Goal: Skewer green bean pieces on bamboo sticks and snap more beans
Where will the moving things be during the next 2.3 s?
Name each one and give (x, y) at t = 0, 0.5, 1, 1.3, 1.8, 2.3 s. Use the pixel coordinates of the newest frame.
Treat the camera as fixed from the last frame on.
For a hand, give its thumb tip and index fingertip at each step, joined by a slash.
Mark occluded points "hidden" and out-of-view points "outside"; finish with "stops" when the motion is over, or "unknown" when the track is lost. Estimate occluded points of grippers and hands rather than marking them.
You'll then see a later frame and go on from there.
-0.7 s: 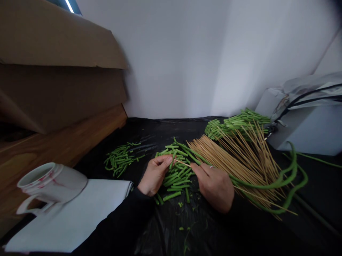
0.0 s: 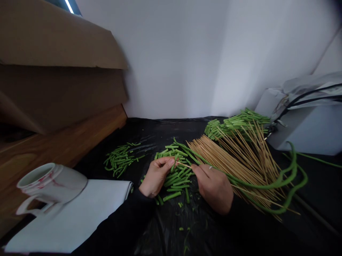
right hand: (197, 173)/(191, 169) (197, 174)/(191, 175) (197, 173)/(191, 176) (195, 173)/(191, 176) (221, 157)/(211, 154) (204, 152)/(203, 152)

